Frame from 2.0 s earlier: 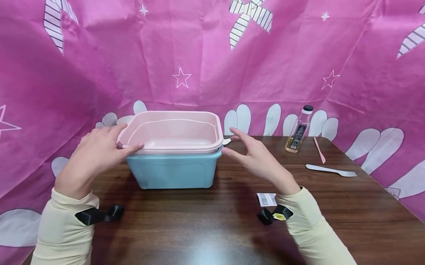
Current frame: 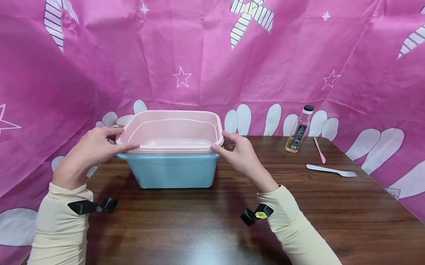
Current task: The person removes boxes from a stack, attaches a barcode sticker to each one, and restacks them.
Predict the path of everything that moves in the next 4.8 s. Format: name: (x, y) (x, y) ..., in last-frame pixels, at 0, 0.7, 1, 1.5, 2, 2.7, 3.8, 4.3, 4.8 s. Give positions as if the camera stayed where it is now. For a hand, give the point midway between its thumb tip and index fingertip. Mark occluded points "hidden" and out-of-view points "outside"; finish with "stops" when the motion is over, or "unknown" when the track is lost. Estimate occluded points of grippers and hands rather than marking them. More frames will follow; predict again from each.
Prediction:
pink plastic tubs (nested): (172, 132) (172, 133) (171, 132) (170, 131) (171, 131) (170, 128) (170, 110) (188, 104) (231, 103)
left hand: (135, 137) (134, 137) (135, 139) (133, 136) (134, 141) (129, 129) (116, 107) (134, 104) (175, 101)
right hand: (219, 140) (220, 140) (220, 140) (220, 138) (221, 137) (221, 133) (235, 120) (259, 112) (306, 104)

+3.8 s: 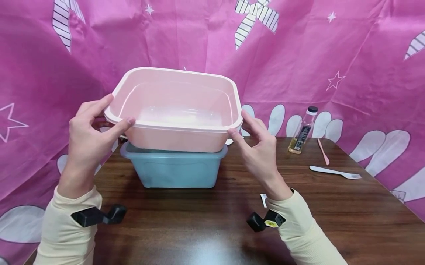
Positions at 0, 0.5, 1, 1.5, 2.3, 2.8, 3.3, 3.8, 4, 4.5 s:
pink plastic tubs (nested): (175, 110) (194, 105) (237, 104) (268, 108) (297, 125) (304, 139) (299, 148) (293, 154) (288, 154) (279, 157)
left hand: (123, 107) (140, 104) (181, 101) (214, 104) (251, 118) (267, 136) (267, 152) (264, 158) (260, 158) (253, 158)
right hand: (240, 120) (264, 113) (312, 106) (349, 107) (378, 112) (380, 134) (369, 145) (355, 153) (348, 155) (337, 158)

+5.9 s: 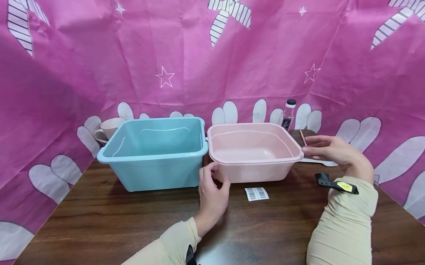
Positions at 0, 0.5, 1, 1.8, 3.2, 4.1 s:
barcode sticker backing sheet: (256, 194) (259, 194) (260, 193) (247, 209) (242, 203) (222, 173)
small barcode sticker: (262, 194) (263, 193) (265, 192) (251, 210) (246, 202) (225, 168)
left hand: (229, 172) (261, 198) (265, 197) (252, 208) (247, 206) (227, 174)
right hand: (311, 146) (321, 132) (318, 128) (317, 127) (301, 125) (277, 123)

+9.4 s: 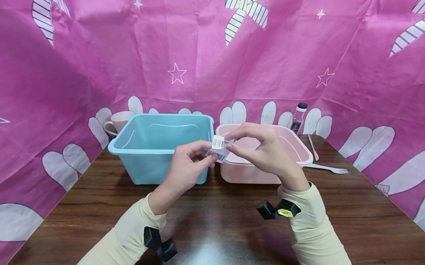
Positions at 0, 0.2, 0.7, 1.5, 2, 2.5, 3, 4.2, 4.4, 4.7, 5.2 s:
barcode sticker backing sheet: (219, 150) (219, 150) (220, 150) (220, 152) (219, 152) (219, 150) (216, 148) (212, 147) stops
small barcode sticker: (220, 143) (221, 143) (224, 144) (223, 148) (223, 149) (221, 145) (218, 141) (215, 138) stops
right hand: (232, 145) (232, 144) (229, 149) (224, 152) (222, 152) (226, 147) (228, 145) (224, 140) stops

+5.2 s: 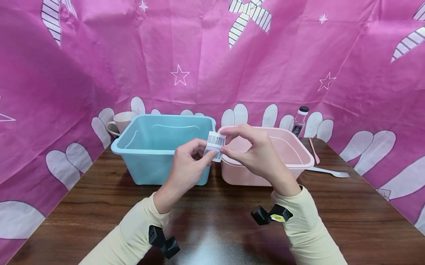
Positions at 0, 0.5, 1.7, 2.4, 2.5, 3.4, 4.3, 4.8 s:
barcode sticker backing sheet: (214, 149) (214, 149) (190, 181) (177, 209) (174, 213) (171, 217) stops
small barcode sticker: (216, 139) (217, 141) (196, 153) (180, 174) (179, 175) (170, 174) stops
left hand: (220, 151) (220, 152) (191, 186) (177, 214) (175, 216) (160, 184) (167, 179) (168, 179)
right hand: (226, 142) (227, 141) (206, 154) (187, 175) (186, 177) (176, 176) stops

